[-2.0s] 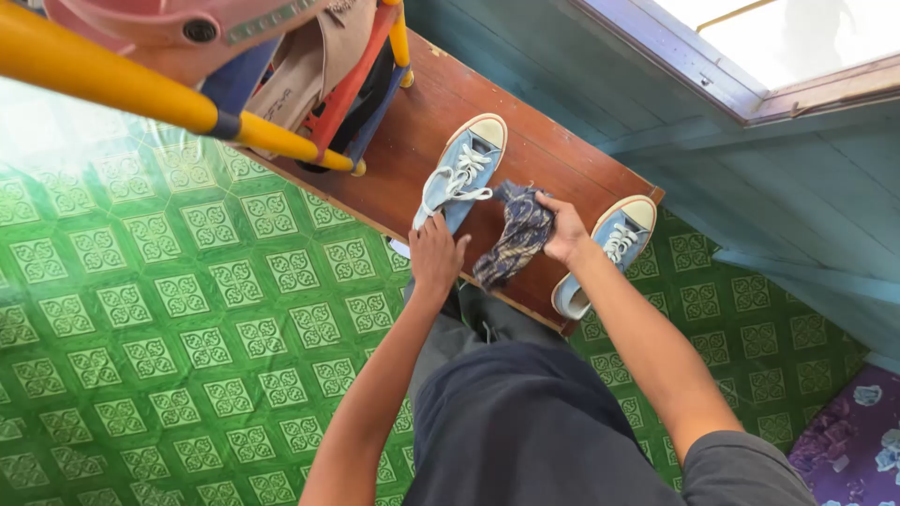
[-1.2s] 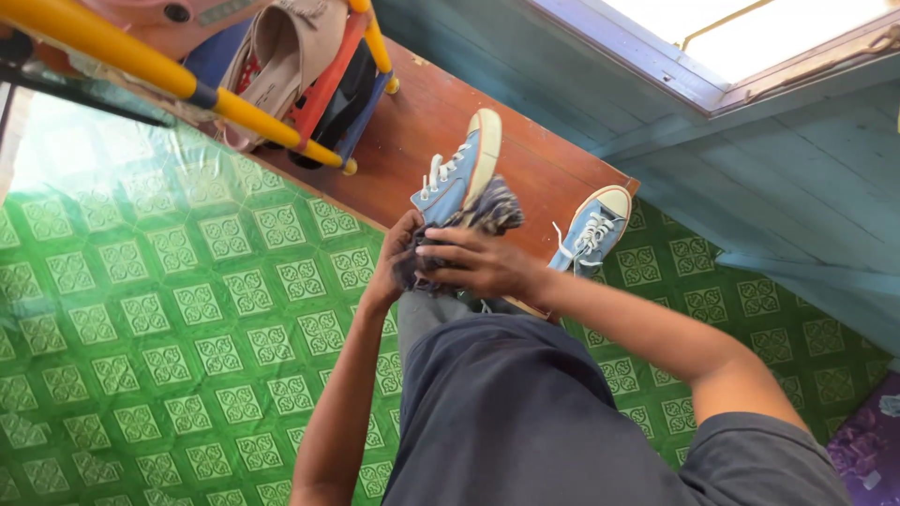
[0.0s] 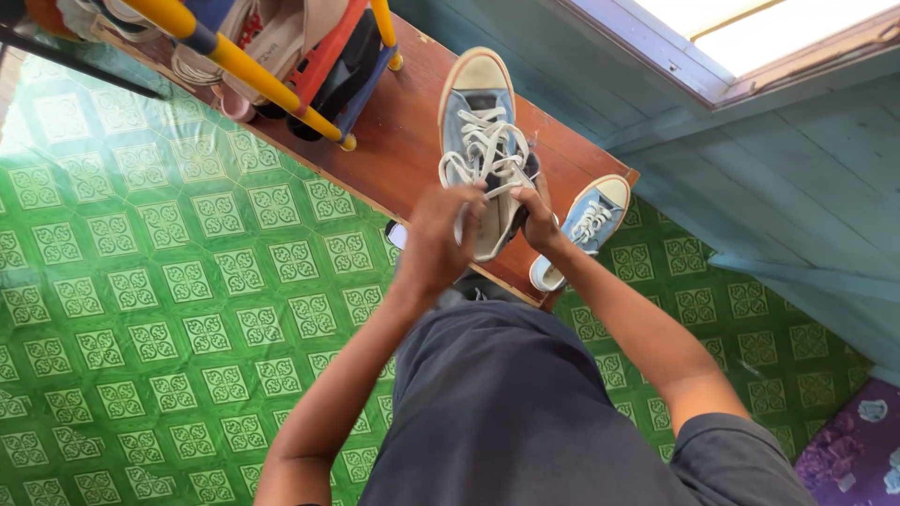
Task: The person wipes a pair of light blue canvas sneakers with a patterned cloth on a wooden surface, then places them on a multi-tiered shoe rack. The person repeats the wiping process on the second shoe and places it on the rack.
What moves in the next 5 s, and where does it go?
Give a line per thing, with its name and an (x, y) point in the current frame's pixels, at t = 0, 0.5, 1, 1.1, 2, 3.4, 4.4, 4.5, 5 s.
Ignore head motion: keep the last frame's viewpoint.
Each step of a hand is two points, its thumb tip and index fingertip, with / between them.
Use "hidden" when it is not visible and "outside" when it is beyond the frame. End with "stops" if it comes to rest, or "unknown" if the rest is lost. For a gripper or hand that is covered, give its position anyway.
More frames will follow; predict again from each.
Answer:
light blue canvas sneaker: (480, 155) (461, 155) (450, 165) (448, 166) (420, 132) (421, 143) (455, 148) (453, 147) (436, 157)
dark patterned cloth: (529, 190) (501, 156) (497, 131) (529, 124) (445, 159) (447, 174) (440, 139) (423, 150) (433, 132)
left hand: (480, 210)/(479, 202) (464, 193)/(460, 180) (454, 150)/(443, 150) (441, 143)/(431, 146) (424, 137)/(419, 136) (405, 171)/(434, 134) (438, 130)/(443, 133) (437, 126)/(438, 136) (432, 129)/(446, 138)
right hand: (520, 188)/(508, 169) (502, 185)/(511, 150) (494, 163)/(506, 139) (523, 145)/(531, 112) (454, 191)/(446, 172) (463, 211)/(461, 200) (431, 152)/(450, 132) (417, 174)/(426, 149) (427, 155)/(441, 136)

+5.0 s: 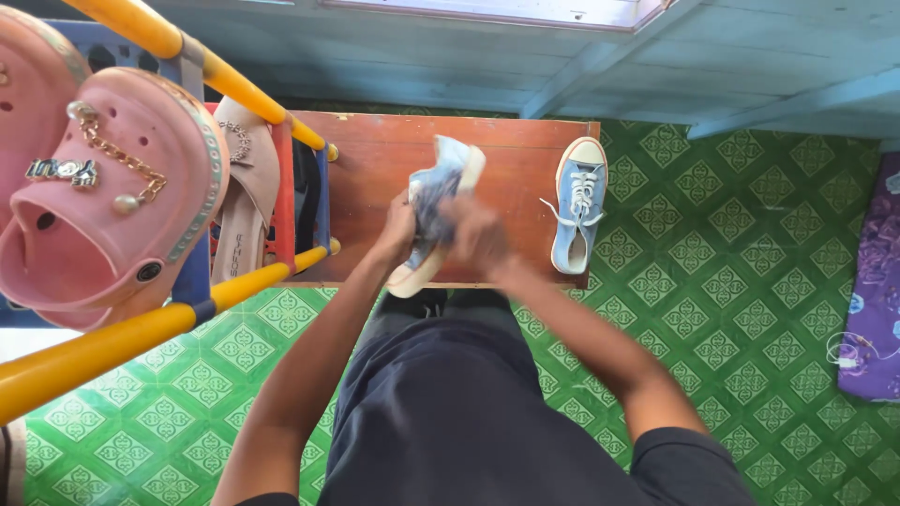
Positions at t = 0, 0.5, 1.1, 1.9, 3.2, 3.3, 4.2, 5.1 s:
light blue canvas sneaker: (436, 214) (442, 217) (439, 215) (432, 227) (481, 196) (483, 200) (452, 232) (457, 255)
dark patterned cloth: (435, 208) (474, 129) (499, 108) (459, 180) (516, 201) (517, 192) (439, 286) (479, 175)
left hand: (419, 194)/(434, 193) (421, 193)/(437, 207) (410, 195)/(422, 214) (412, 205)/(428, 219) (443, 198)/(445, 193) (463, 205)/(462, 187) (435, 275)/(431, 271) (428, 295)/(439, 295)
right hand: (439, 229)/(444, 208) (482, 153)/(486, 118) (500, 128)/(509, 104) (482, 197)/(474, 177) (487, 221)/(489, 191) (486, 234)/(492, 184) (461, 303)/(446, 299) (490, 189)/(471, 178)

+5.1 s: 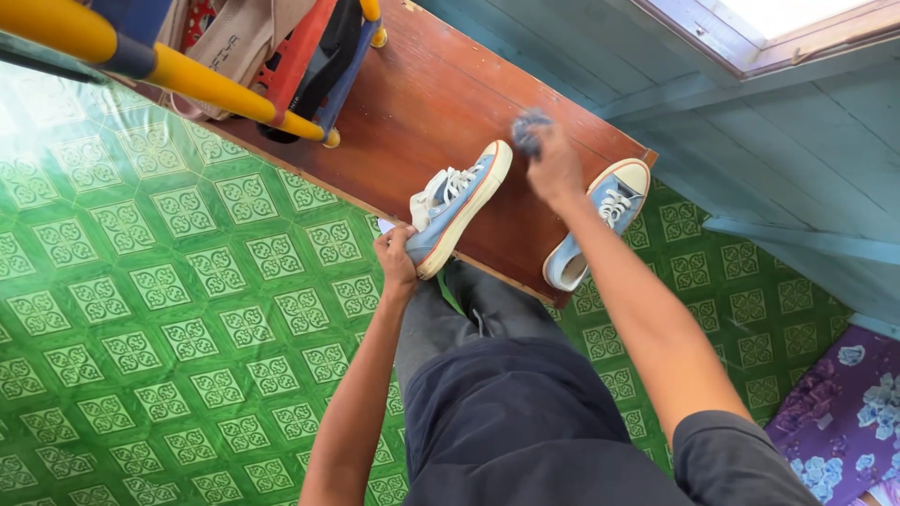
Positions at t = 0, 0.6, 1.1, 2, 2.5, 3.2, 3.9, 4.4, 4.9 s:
light blue canvas sneaker: (456, 207) (451, 208) (445, 219) (441, 200) (438, 192) (453, 206) (423, 182) (420, 187) (429, 185)
dark patterned cloth: (529, 134) (503, 141) (466, 176) (505, 157) (490, 156) (512, 182) (549, 181) stops
left hand: (406, 229)/(416, 235) (363, 218)/(400, 243) (363, 206)/(409, 235) (379, 192)/(384, 212) (431, 207)/(403, 200) (428, 228)/(436, 224) (434, 217)/(418, 203) (430, 218)/(426, 218) (430, 220)/(426, 214)
right hand: (530, 155)/(519, 133) (512, 182)/(491, 168) (489, 220)/(474, 210) (511, 181)/(515, 139) (484, 175)/(497, 150) (512, 172)/(528, 171) (425, 190)/(425, 178) (419, 177)/(421, 172) (435, 208)/(432, 206)

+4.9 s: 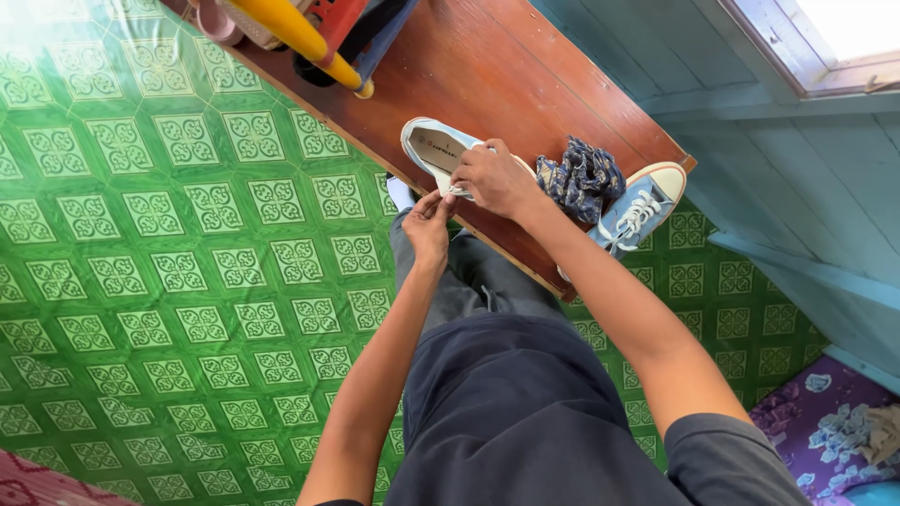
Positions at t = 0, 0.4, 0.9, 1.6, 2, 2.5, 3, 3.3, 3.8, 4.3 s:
light blue canvas sneaker: (456, 160) (456, 160) (459, 159) (467, 174) (469, 169) (471, 170) (464, 170) (457, 172) (510, 131) (491, 133)
dark patterned cloth: (581, 179) (581, 179) (581, 179) (581, 179) (581, 179) (568, 177) (506, 132) (489, 175) (495, 136) (586, 91)
left hand: (449, 196)/(445, 189) (451, 197)/(447, 190) (453, 192)/(453, 190) (444, 210)/(434, 215) (459, 215)/(454, 175) (446, 190)/(446, 175) (448, 184)/(465, 168) (444, 180)/(450, 173) (468, 133)/(476, 116) (479, 136)/(470, 112)
right hand: (459, 186)/(456, 183) (463, 182)/(460, 181) (465, 181)/(449, 174) (516, 167)/(510, 157) (525, 181)/(526, 161) (555, 195)/(574, 154) (519, 157)/(525, 110) (501, 192)/(490, 167) (508, 165)/(504, 137) (548, 140)/(566, 109)

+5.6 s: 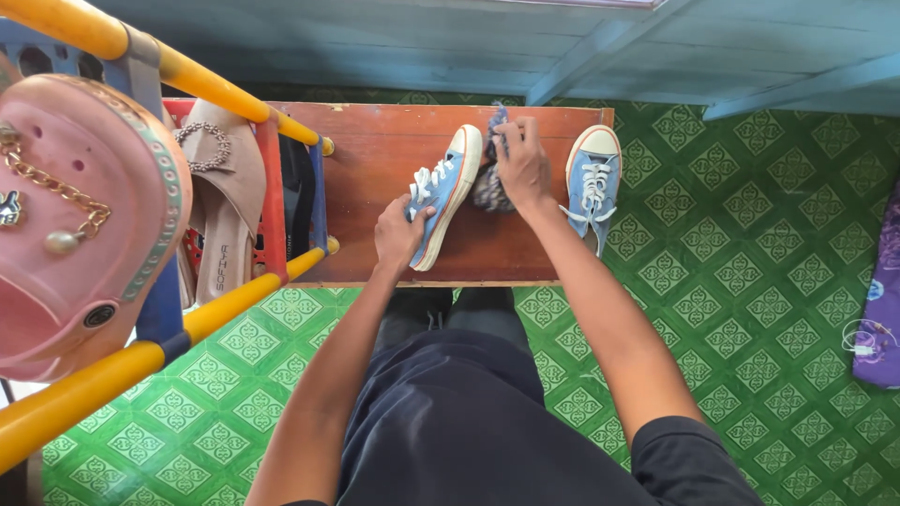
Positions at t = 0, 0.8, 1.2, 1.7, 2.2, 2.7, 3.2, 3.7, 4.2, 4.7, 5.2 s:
light blue canvas sneaker: (444, 194) (442, 193) (445, 193) (467, 196) (467, 198) (470, 203) (474, 206) (480, 195) (493, 186) (495, 229) (458, 353)
dark patterned cloth: (494, 176) (485, 215) (484, 215) (504, 204) (503, 209) (502, 205) (508, 203) (514, 210) (542, 183) stops
left hand: (432, 208)/(408, 195) (434, 208)/(412, 197) (439, 211)/(418, 200) (471, 229)/(457, 196) (468, 232)/(476, 199) (473, 234)/(482, 200) (479, 233)/(488, 198) (479, 226)/(460, 201) (501, 212)/(471, 203) (483, 254)/(458, 243) (461, 383)/(451, 379)
right hand: (493, 144)/(496, 138) (468, 185)/(470, 179) (479, 179)/(476, 175) (508, 163)/(511, 152) (493, 172)/(496, 158) (478, 157)/(482, 146) (483, 163)/(474, 160) (538, 204)/(525, 190) (512, 195)/(503, 177) (505, 232)/(478, 237) (473, 311)/(458, 326)

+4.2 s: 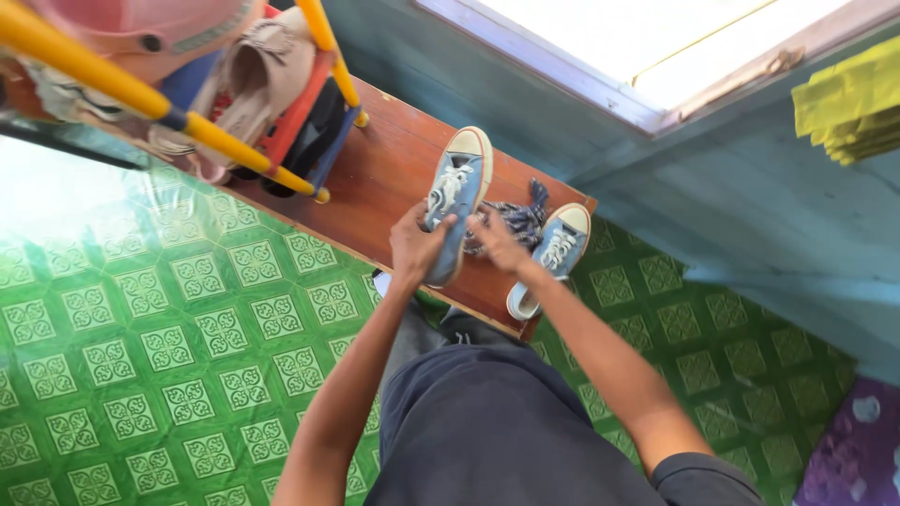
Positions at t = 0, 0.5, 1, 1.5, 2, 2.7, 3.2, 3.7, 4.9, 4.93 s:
light blue canvas sneaker: (456, 197) (433, 217) (346, 294) (165, 341) (14, 325) outside outside outside outside outside
left hand: (451, 219)/(432, 203) (410, 225)/(396, 208) (326, 297)/(321, 290) (166, 397)/(122, 370) (63, 435)/outside (1, 269)/outside outside outside outside outside
right hand: (470, 216)/(472, 202) (441, 225)/(421, 225) (382, 276)/(365, 289) (215, 322)/(195, 342) (87, 308)/(73, 306) (20, 184)/(22, 180) outside outside outside outside

